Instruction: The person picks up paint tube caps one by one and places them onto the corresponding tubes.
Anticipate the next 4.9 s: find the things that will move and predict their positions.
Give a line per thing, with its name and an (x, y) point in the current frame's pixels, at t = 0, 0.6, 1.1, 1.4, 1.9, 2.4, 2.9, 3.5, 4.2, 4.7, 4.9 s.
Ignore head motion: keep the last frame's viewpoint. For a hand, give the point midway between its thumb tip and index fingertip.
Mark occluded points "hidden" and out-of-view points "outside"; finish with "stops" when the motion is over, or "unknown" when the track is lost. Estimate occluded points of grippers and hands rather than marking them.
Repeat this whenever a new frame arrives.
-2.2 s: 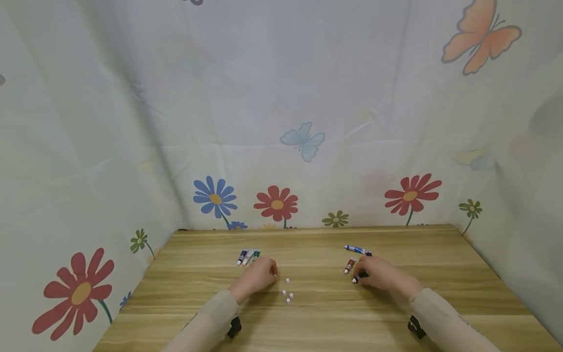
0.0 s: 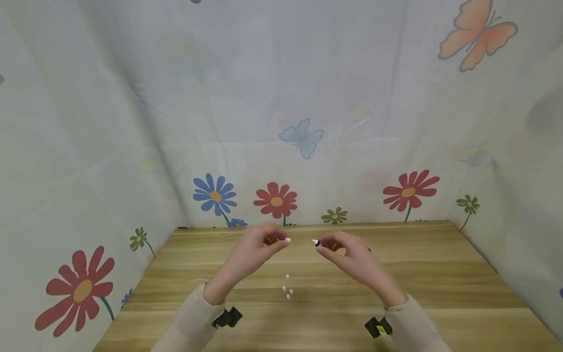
black paint tube: (320, 243) (310, 248) (309, 252) (309, 251) (310, 257) (310, 256) (313, 256) (314, 249) stops
small white cap: (288, 240) (299, 244) (300, 248) (300, 248) (301, 255) (301, 252) (300, 253) (301, 245) hidden hidden hidden
left hand: (284, 241) (296, 245) (297, 247) (298, 248) (298, 254) (297, 249) (297, 252) (297, 243) stops
right hand: (310, 245) (302, 249) (298, 252) (299, 252) (300, 253) (300, 253) (299, 255) (300, 248) stops

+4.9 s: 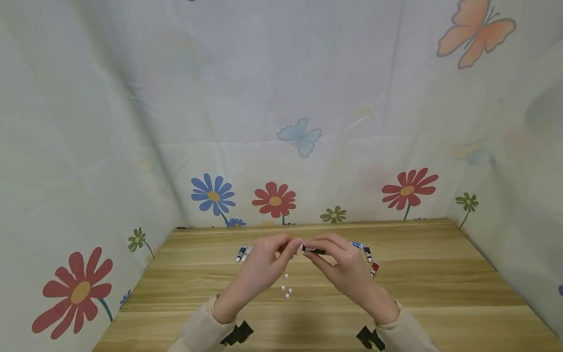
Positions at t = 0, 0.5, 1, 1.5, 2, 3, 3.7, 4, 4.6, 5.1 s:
left hand: (295, 246) (290, 249) (297, 248) (297, 251) (294, 250) (296, 247) (296, 251) (291, 254) (293, 255) (288, 255)
right hand: (299, 248) (298, 252) (299, 250) (301, 252) (299, 252) (301, 252) (302, 254) (300, 257) (303, 256) (312, 260)

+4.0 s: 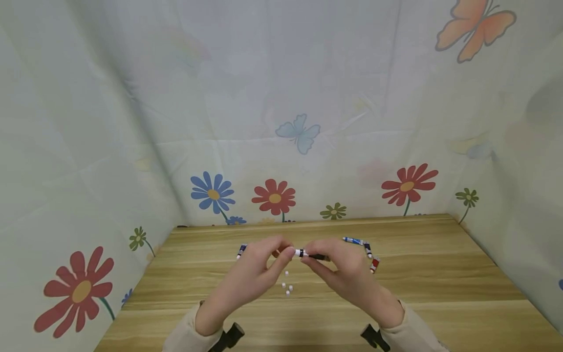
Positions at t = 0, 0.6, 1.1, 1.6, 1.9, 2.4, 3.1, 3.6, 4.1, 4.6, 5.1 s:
black paint tube: (313, 255) (314, 255) (308, 256) (308, 253) (308, 253) (308, 251) (305, 253) (285, 238) (252, 225) (235, 223) (229, 231)
small white cap: (296, 252) (296, 253) (289, 252) (292, 251) (293, 251) (294, 257) (292, 261) (273, 247) (243, 235) hidden hidden
left hand: (290, 251) (292, 252) (287, 252) (289, 252) (289, 251) (291, 258) (288, 262) (269, 249) (240, 237) (225, 233) (220, 240)
right hand: (298, 254) (302, 254) (311, 257) (313, 257) (314, 254) (311, 247) (307, 247) (318, 238) (336, 230) (347, 230) (354, 237)

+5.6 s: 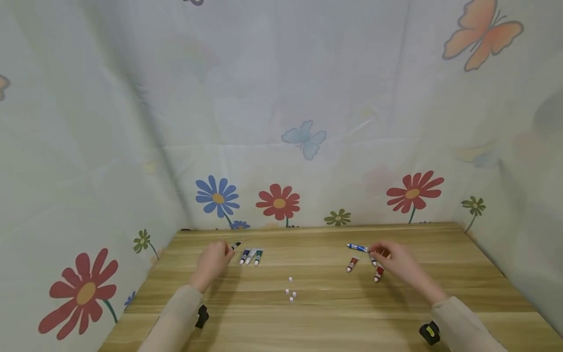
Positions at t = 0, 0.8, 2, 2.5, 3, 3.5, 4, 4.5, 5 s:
red-brown paint tube: (352, 264) (352, 264) (352, 264) (352, 264) (352, 264) (352, 270) (347, 278) (341, 288) (339, 292)
left hand: (225, 252) (227, 258) (230, 262) (229, 263) (228, 269) (238, 271) (256, 268) (272, 267) (284, 272)
right hand: (362, 250) (362, 253) (357, 256) (350, 260) (346, 262) (343, 266) (342, 275) (337, 285) (335, 289)

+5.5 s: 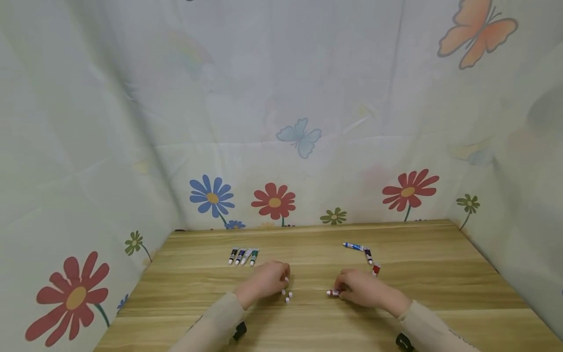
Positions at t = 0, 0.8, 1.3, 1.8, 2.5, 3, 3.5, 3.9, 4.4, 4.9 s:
red-brown paint tube: (334, 293) (336, 273) (335, 252) (321, 243) (308, 249) (305, 255) (303, 257) (304, 263) (307, 263) (304, 267)
small white cap: (286, 280) (283, 264) (274, 242) (275, 234) (288, 239) (296, 250) (295, 252) (297, 258) (298, 260) hidden
left hand: (283, 277) (278, 261) (272, 242) (272, 233) (285, 239) (292, 250) (292, 252) (292, 258) (290, 254) (290, 262)
right hand: (330, 290) (331, 272) (329, 254) (314, 246) (301, 251) (298, 257) (298, 260) (299, 265) stops

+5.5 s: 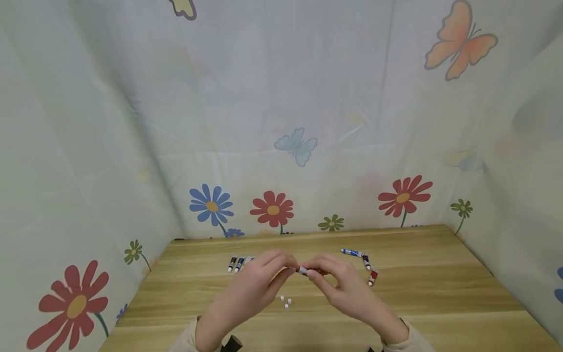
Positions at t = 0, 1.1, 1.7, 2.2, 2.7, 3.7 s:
red-brown paint tube: (304, 271) (311, 275) (297, 259) (302, 264) (301, 262) (304, 271)
small white cap: hidden (300, 271) (277, 256) (285, 264) (284, 264) (289, 275)
left hand: (291, 268) (295, 271) (276, 257) (282, 264) (283, 267) (288, 277)
right hand: (297, 270) (302, 266) (301, 263) (308, 262) (308, 260) (310, 266)

